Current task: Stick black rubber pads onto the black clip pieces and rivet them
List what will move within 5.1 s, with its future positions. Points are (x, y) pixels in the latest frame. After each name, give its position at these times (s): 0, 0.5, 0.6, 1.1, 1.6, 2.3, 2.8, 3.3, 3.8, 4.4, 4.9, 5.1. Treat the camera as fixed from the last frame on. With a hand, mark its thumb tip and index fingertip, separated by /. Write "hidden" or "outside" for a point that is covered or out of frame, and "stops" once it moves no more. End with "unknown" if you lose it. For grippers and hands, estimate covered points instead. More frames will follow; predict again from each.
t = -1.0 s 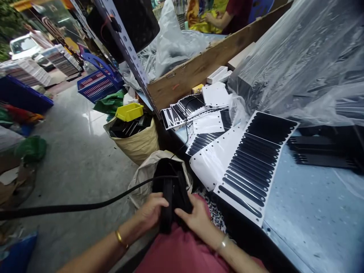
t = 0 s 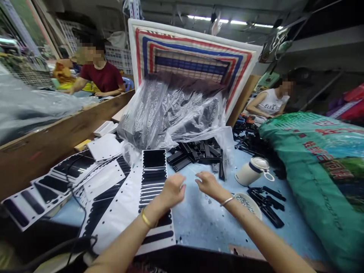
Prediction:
black clip piece: hidden (185, 164) (188, 169) (180, 171) (175, 168) (175, 168) (175, 168) (175, 168) (175, 168) (190, 178) (194, 185) (193, 190)
black clip piece: hidden (187, 170) (189, 177) (186, 179) (186, 180) (187, 179) (185, 181) (187, 181) (191, 195) stops
black clip piece: hidden (188, 174) (190, 184) (186, 188) (191, 195) (194, 197) (192, 198) (193, 196) (192, 202) stops
left hand: (184, 187)/(187, 181) (184, 182)/(185, 169) (183, 189)/(187, 173) (165, 175)/(170, 169) (175, 183)/(180, 179) (177, 183)/(178, 186) (177, 183)/(179, 184) (181, 184)/(180, 183) (184, 196)/(181, 196) (184, 180)/(185, 181) (186, 183)/(190, 177) (182, 185)/(187, 186)
right hand: (197, 180)/(196, 179) (197, 160)/(198, 158) (198, 163)/(197, 161) (196, 186)/(196, 178) (203, 200)/(202, 202) (205, 203)/(207, 209) (203, 206)/(202, 196) (203, 204)/(202, 198) (204, 201)/(198, 190) (205, 202)/(205, 192) (203, 187)/(203, 187) (205, 195)/(203, 191)

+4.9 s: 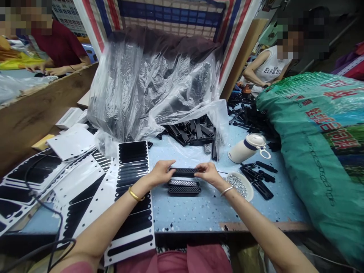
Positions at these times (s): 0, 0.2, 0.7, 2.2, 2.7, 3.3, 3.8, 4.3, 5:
black clip piece: (184, 173) (183, 178) (184, 188) stops
black clip piece: (184, 183) (184, 183) (184, 194) stops
black clip piece: (184, 190) (184, 190) (184, 201) stops
black clip piece: hidden hidden hidden hidden (182, 137) (186, 163) (181, 173) (184, 178) (183, 180)
left hand: (174, 172)/(179, 164) (170, 175)/(176, 174) (171, 184)/(175, 179) (173, 176)/(175, 179) (168, 172)/(170, 172) (169, 159)/(170, 157) (172, 173)/(172, 171) (170, 176)/(172, 170) (169, 181)/(168, 172)
right hand: (193, 174)/(193, 172) (196, 181)/(194, 177) (198, 183)/(196, 176) (198, 177)/(198, 180) (182, 144)/(188, 145) (196, 170)/(195, 172) (191, 177)/(190, 171) (196, 168)/(191, 171) (233, 184)/(232, 178)

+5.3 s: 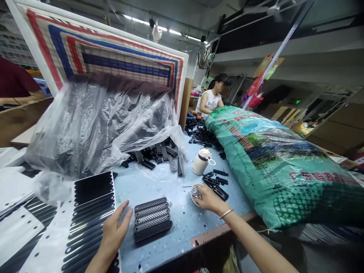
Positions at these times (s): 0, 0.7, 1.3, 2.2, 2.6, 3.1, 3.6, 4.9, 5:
pinch of silver rivets: (197, 193) (203, 192) (148, 213) (152, 212) stops
left hand: (131, 210)/(129, 203) (131, 211)/(131, 204) (134, 220)/(138, 209) (144, 211)/(148, 212) (136, 212)/(144, 206) (130, 223)/(143, 208) (125, 227)/(139, 209) (139, 223)/(152, 209) (139, 224)/(151, 210)
right hand: (196, 200)/(196, 197) (204, 192)/(202, 194) (153, 214)/(151, 216) (162, 202)/(157, 203) (163, 207)/(156, 207) (174, 205)/(164, 203) (175, 206)/(165, 204) (169, 212)/(158, 210) (169, 213)/(158, 210)

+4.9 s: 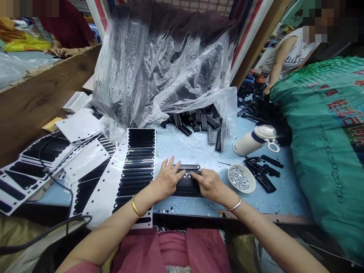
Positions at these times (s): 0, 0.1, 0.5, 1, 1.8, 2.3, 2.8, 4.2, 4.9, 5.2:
left hand: (173, 178)/(185, 171) (173, 178)/(185, 171) (162, 179)/(175, 171) (160, 181)/(173, 172) (163, 181)/(174, 172) (164, 181)/(174, 172) (165, 180)/(175, 172) (163, 181)/(175, 173) (163, 179)/(174, 173) (161, 182)/(173, 172)
right hand: (202, 179)/(190, 173) (202, 179)/(191, 173) (213, 181)/(201, 173) (209, 185)/(200, 174) (210, 188)/(199, 175) (213, 183)/(200, 173) (208, 183)/(199, 174) (198, 168)/(200, 173) stops

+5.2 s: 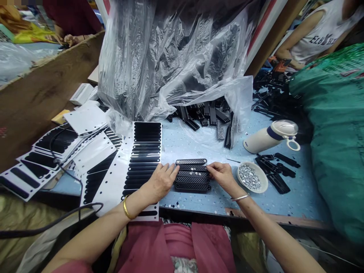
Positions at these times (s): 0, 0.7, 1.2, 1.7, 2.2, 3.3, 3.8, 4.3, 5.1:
left hand: (167, 177)/(179, 167) (170, 176)/(179, 168) (174, 170)/(180, 169) (185, 176)/(192, 171) (181, 180)/(191, 175) (170, 183)/(182, 175) (168, 184)/(182, 175) (164, 182)/(178, 173) unknown
right hand: (206, 166)/(207, 172) (208, 164)/(206, 168) (211, 169)/(206, 168) (203, 175)/(194, 169) (208, 181)/(197, 173) (215, 185)/(202, 174) (220, 188)/(207, 176) (219, 189)/(206, 176) (205, 178)/(201, 176)

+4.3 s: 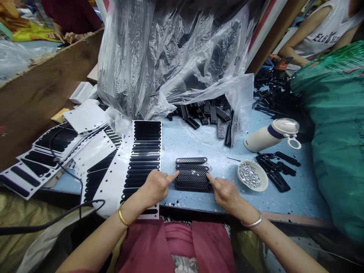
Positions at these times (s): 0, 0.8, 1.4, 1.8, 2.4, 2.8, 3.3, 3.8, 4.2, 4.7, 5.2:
right hand: (219, 187)/(206, 174) (206, 177)/(201, 175) (204, 180)/(200, 178) (211, 187)/(201, 181) (219, 188)/(207, 181) stops

